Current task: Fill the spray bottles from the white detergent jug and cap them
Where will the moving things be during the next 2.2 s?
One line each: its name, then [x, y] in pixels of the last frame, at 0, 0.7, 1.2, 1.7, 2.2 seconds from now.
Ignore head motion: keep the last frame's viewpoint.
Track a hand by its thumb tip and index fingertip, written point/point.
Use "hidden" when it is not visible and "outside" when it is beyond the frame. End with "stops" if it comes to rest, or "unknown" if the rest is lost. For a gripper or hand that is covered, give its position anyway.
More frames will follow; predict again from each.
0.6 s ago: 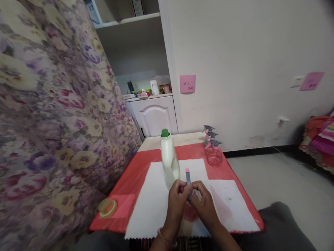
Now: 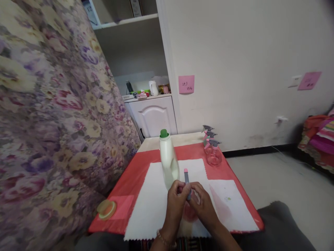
left hand: [190, 184]/[187, 191] [191, 185]/[187, 191] [191, 185]/[188, 192] [189, 185]/[188, 191] [189, 207]/[185, 190]
right hand: [187, 194]/[186, 191] [189, 192]/[187, 191] [187, 194]/[187, 189] [188, 195]/[186, 189] [194, 216]/[194, 195]

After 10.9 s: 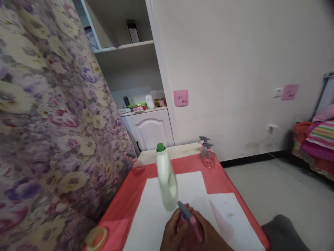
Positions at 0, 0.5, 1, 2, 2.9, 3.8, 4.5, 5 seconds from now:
grey and pink spray head with tube: [187, 213] [186, 212] [186, 210] [185, 207] [167, 198] [167, 204] [126, 208] [137, 204]
left hand: [188, 222]/[187, 206] [191, 220]/[188, 211] [191, 218]/[186, 210] [191, 214]/[187, 206] [171, 202]/[169, 192] [174, 209]/[171, 197] [130, 207]/[125, 196] unknown
right hand: outside/[183, 211] outside/[184, 211] outside/[184, 211] [188, 250]/[183, 213] [188, 248]/[186, 214] stops

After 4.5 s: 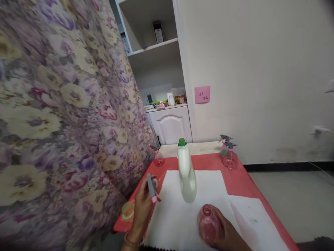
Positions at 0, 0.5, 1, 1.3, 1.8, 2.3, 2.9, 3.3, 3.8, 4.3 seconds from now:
pink translucent spray bottle body: [209, 225] [209, 224] [208, 222] [208, 222] [209, 212] [204, 155] [193, 142] stops
grey and pink spray head with tube: [152, 188] [160, 187] [165, 187] stops
right hand: [208, 234]/[206, 206] [207, 234]/[205, 206] [206, 233]/[205, 205] [207, 236]/[205, 206] [209, 226]/[208, 196] [202, 164]/[204, 146] [199, 149]/[192, 134] [200, 147]/[191, 133] [200, 145]/[190, 132] [200, 143]/[189, 131]

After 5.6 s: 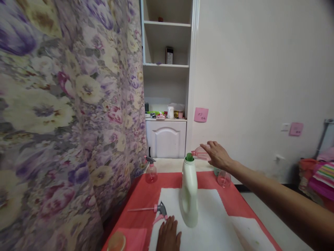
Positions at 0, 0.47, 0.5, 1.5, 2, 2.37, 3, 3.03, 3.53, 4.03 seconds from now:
right hand: [211, 158]/[201, 146] [210, 157]/[200, 146] [210, 157]/[200, 146] [212, 155]/[201, 145] [211, 154]/[200, 144] [212, 153]/[200, 144] [211, 152]/[199, 144] [211, 152]/[199, 144] [212, 150]/[198, 144] [207, 148]/[196, 144]

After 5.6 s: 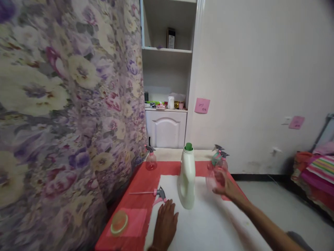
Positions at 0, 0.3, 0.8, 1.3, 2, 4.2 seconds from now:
pink translucent spray bottle body: [214, 180] [212, 221] [212, 224] [212, 223] [212, 220] [218, 223]
grey and pink spray head with tube: [160, 192] [160, 192] [160, 195] [167, 184] [180, 163] [212, 204]
left hand: [175, 213]/[175, 205] [174, 213]/[174, 205] [161, 195]/[164, 193] unknown
right hand: [213, 186]/[214, 171] [213, 227]/[216, 205] [212, 232]/[214, 208] [211, 230]/[214, 207] [213, 226]/[216, 205] [214, 221]/[217, 202]

